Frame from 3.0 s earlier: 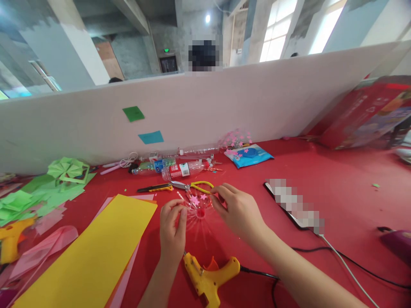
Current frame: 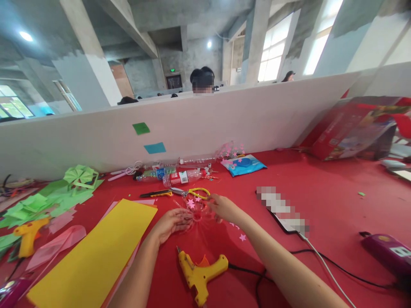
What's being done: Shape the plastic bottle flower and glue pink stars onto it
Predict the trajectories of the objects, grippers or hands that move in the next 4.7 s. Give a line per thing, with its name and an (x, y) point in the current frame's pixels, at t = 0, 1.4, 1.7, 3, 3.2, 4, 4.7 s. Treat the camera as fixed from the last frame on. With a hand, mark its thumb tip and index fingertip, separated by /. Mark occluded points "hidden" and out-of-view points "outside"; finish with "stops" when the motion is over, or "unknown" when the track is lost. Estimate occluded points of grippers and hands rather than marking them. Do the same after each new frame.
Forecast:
clear plastic bottle flower with red cap: (197, 214) (188, 208) (189, 208) (182, 206) (185, 209) stops
left hand: (189, 219)/(189, 213) (186, 214)/(185, 210) (186, 214)/(185, 210) (185, 211)/(185, 203) unknown
right hand: (208, 203)/(205, 203) (216, 190)/(211, 191) (195, 209)/(191, 205) (192, 217)/(189, 224) (193, 215)/(188, 217) (194, 218)/(190, 222) (194, 214)/(192, 225)

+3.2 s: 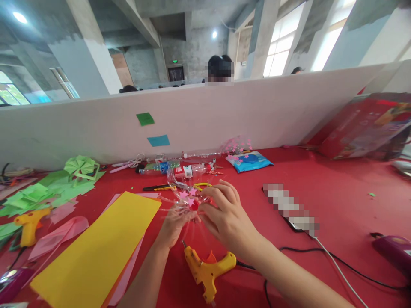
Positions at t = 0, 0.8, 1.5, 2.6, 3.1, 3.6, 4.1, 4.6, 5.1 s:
right hand: (202, 211)/(198, 212) (205, 214)/(200, 218) (206, 210)/(203, 221) (203, 212)/(199, 217) (205, 212)/(201, 219) (207, 212)/(204, 224) (205, 214)/(200, 221) (208, 211)/(200, 219) (209, 210)/(204, 221)

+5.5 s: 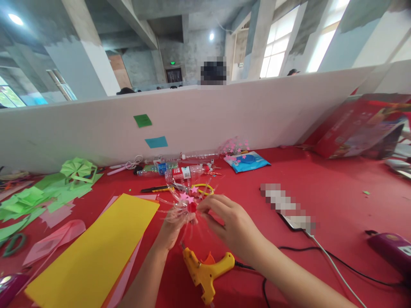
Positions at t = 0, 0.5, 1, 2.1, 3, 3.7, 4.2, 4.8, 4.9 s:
left hand: (193, 214)/(190, 207) (193, 214)/(190, 208) (188, 212)/(186, 202) (174, 214)/(175, 204) (182, 221)/(180, 228) (196, 240)/(194, 249) (198, 241)/(196, 251) (199, 242)/(196, 252) (201, 243)/(198, 254)
right hand: (206, 212)/(197, 214) (206, 215)/(198, 214) (202, 201)/(200, 189) (203, 200)/(204, 196) (247, 211)/(244, 214) (239, 219)/(239, 222) (238, 223)/(238, 221) (239, 223)/(240, 223) (237, 224)/(238, 227)

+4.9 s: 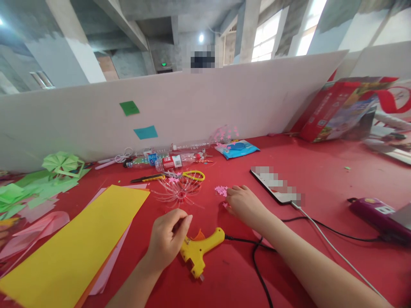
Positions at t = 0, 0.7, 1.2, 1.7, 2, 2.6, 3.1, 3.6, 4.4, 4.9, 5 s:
yellow hot glue gun: (197, 249) (197, 249) (197, 249) (197, 249) (197, 249) (193, 250) (208, 216) stops
small pink paper star: hidden (200, 218) (199, 223) (199, 228) (200, 225) (158, 195) (171, 199) (175, 203) stops
left hand: (189, 218)/(186, 228) (197, 222)/(198, 226) (196, 221)/(190, 237) (197, 228)/(193, 243) (197, 225)/(193, 241) (156, 197)/(158, 203) (169, 201)/(170, 210) (174, 204)/(176, 214) stops
right hand: (228, 204)/(229, 207) (207, 215)/(205, 223) (205, 221)/(204, 229) (204, 231)/(203, 233) (203, 219)/(207, 228) (211, 253)/(199, 243) (203, 226)/(207, 227) (201, 226)/(212, 228) (200, 225)/(207, 229) (201, 225)/(211, 231) (201, 225)/(211, 232)

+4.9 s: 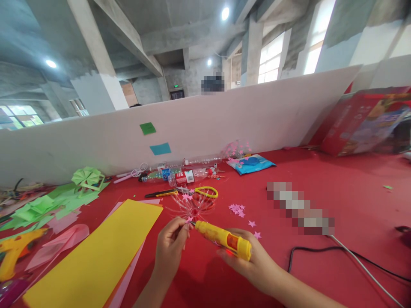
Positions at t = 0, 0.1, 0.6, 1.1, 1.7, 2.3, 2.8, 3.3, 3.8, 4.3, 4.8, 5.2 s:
yellow hot glue gun: (224, 239) (224, 238) (223, 240) (211, 284) (219, 285) stops
small pink paper star: (189, 221) (189, 220) (188, 222) (187, 222) (211, 250) (209, 249) (215, 234) (207, 195) (200, 198) (201, 204) (201, 210) (202, 210)
left hand: (190, 223)/(191, 233) (189, 223)/(191, 233) (188, 226)/(190, 235) (184, 222)/(184, 234) (207, 248)/(204, 260) (206, 249)/(203, 260) (181, 226)/(184, 223) (197, 212)/(194, 207) (196, 206)/(198, 203) (197, 211)/(202, 207) stops
right hand: (217, 250)/(228, 257) (217, 249)/(229, 258) (217, 249)/(231, 260) (228, 294)/(215, 273) (219, 252)/(216, 256) (217, 252)/(213, 254) (228, 235)/(221, 240) (215, 194)/(215, 199) (206, 196)/(206, 201) (206, 206)/(204, 213) (207, 209)/(207, 217) (207, 208)/(207, 216)

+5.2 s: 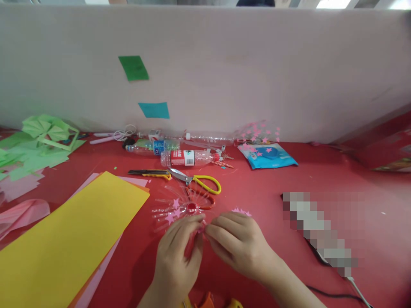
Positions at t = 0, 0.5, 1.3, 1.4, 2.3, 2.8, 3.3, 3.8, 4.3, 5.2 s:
left hand: (196, 231)/(206, 225) (196, 232)/(206, 224) (196, 234)/(206, 226) (197, 233)/(205, 226) (195, 233)/(205, 225) (195, 234)/(205, 226) (195, 233)/(203, 226) (196, 231)/(204, 228) (198, 232)/(205, 232) (204, 229)/(202, 235)
right hand: (211, 231)/(207, 239) (209, 231)/(208, 240) (210, 230)/(207, 238) (210, 230)/(207, 239) (211, 230)/(206, 238) (211, 230)/(205, 236) (211, 230)/(202, 228) (210, 229)/(200, 226) (216, 236)/(203, 233) (219, 243)/(220, 252)

